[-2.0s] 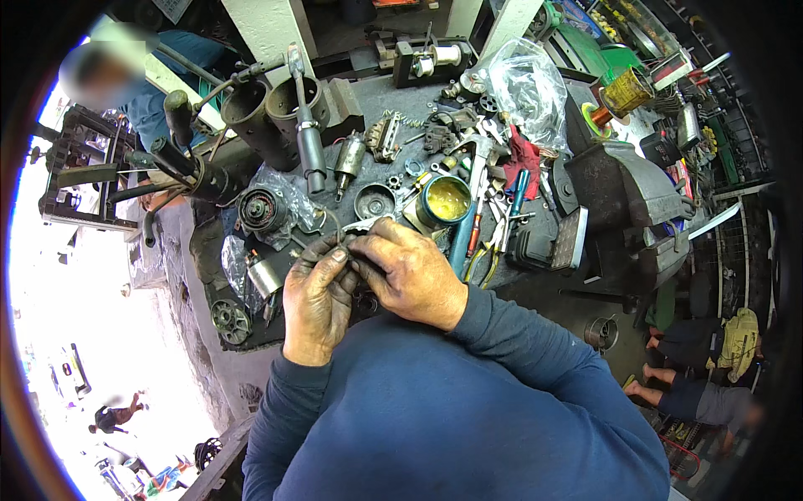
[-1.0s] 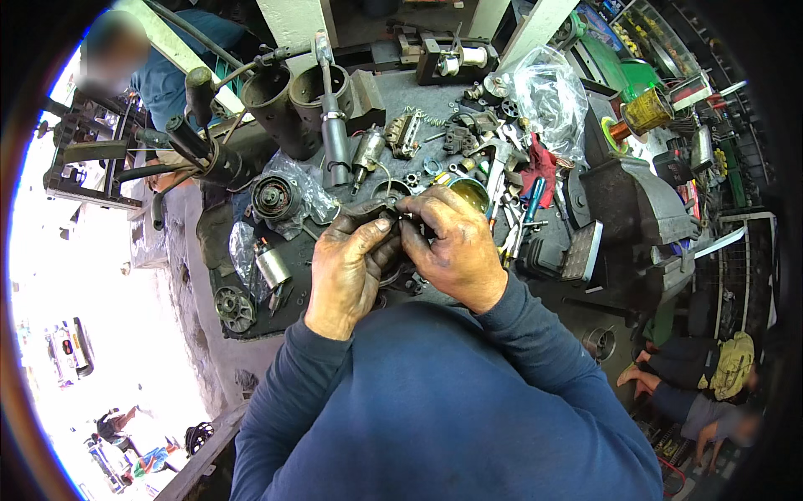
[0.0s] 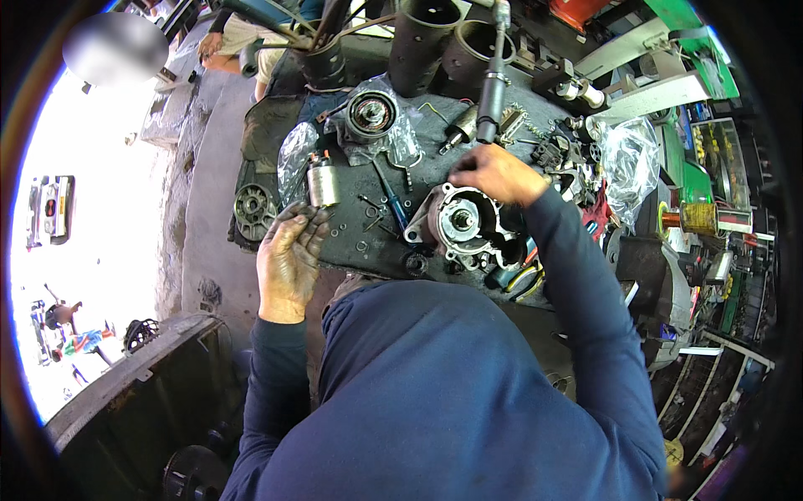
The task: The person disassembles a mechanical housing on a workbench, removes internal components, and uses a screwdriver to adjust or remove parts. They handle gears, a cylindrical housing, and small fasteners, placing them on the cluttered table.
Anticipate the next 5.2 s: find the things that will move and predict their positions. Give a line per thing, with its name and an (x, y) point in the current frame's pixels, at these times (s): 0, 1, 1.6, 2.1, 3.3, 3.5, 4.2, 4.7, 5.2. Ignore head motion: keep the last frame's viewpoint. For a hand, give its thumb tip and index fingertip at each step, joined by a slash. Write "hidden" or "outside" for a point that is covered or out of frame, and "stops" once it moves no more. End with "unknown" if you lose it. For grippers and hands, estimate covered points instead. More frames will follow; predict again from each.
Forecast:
Y-shaped metal shift fork: (305, 220) (331, 228) (472, 245) (469, 251) (464, 238) (466, 236) (458, 236) (447, 235) (450, 251)
small metal pivot bracket: hidden (528, 170) (516, 248) (494, 260) (491, 250) (478, 253) (470, 253) (459, 253) (458, 270)
left hand: (296, 220)/(300, 207) (323, 232)/(329, 214) (458, 248)/(469, 235) (457, 256)/(468, 238) (449, 246)/(456, 231) (452, 243)/(451, 228) (449, 245)/(449, 219) (442, 235)/(443, 216) (438, 262)/(445, 233)
right hand: (458, 180)/(460, 175) (521, 174)/(519, 175) (525, 267)/(513, 259) (504, 272)/(491, 279) (491, 267)/(498, 259) (481, 270)/(486, 268) (470, 277)/(477, 268) (500, 286)/(501, 244) (487, 284)/(482, 260)

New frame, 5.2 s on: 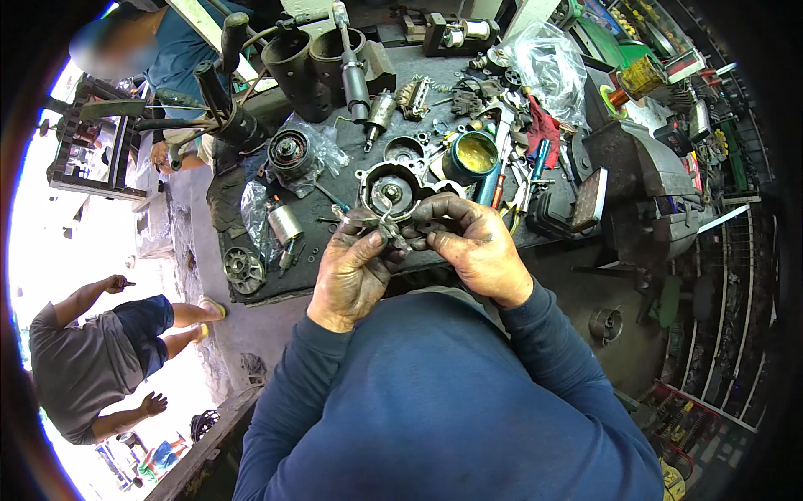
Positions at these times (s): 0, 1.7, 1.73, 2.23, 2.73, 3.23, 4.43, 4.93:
Y-shaped metal shift fork: (383, 224) (380, 193) (377, 195) (366, 218) (396, 225) (370, 229) (356, 226) (366, 225)
small metal pivot bracket: (397, 237) (396, 210) (394, 216) (382, 230) hidden hidden (364, 235) (373, 233)
left hand: (375, 237)/(373, 212) (386, 205)/(372, 183) (375, 205)/(365, 182) (359, 225)/(358, 208) (395, 235)/(389, 218) (370, 242)/(365, 236) (364, 246)/(349, 231) (371, 248)/(358, 229)
right hand: (430, 237)/(412, 218) (435, 208)/(417, 188) (441, 210)/(424, 186) (446, 219)/(422, 200) (435, 227)/(426, 219) (386, 232)/(385, 223) (379, 237)/(374, 227) (387, 244)/(385, 231)

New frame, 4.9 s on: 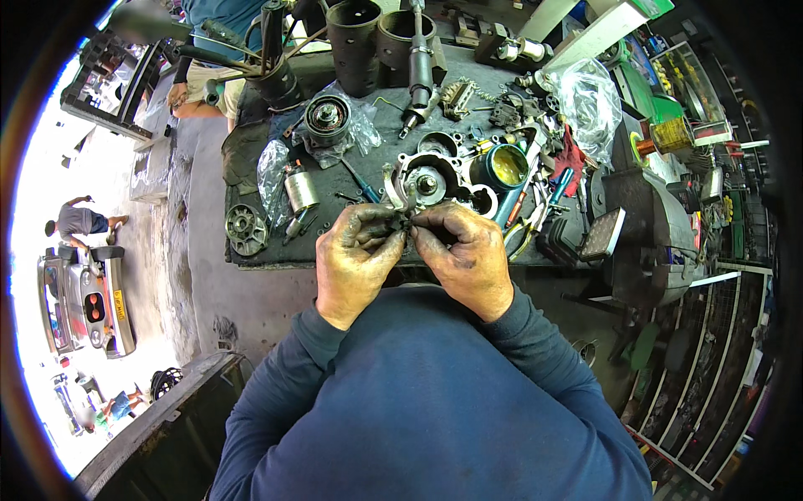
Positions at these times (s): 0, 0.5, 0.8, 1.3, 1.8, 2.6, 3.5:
Y-shaped metal shift fork: (400, 209) (411, 212) (404, 200) (401, 195) (404, 200) (407, 204) (518, 237)
small metal pivot bracket: (405, 219) (407, 222) (409, 209) (404, 206) (411, 207) hidden (526, 245)
left hand: (399, 234)/(390, 212) (401, 233)/(393, 208) (394, 225)/(383, 202) (398, 222)/(380, 195) (393, 221)/(391, 189) (411, 208)/(382, 164) (378, 271)/(370, 247)
right hand: (418, 232)/(419, 220) (418, 236)/(424, 225) (405, 232)/(416, 224) (408, 224)/(420, 214) (412, 227)/(427, 192) (410, 228)/(427, 196) (512, 250)/(527, 237)

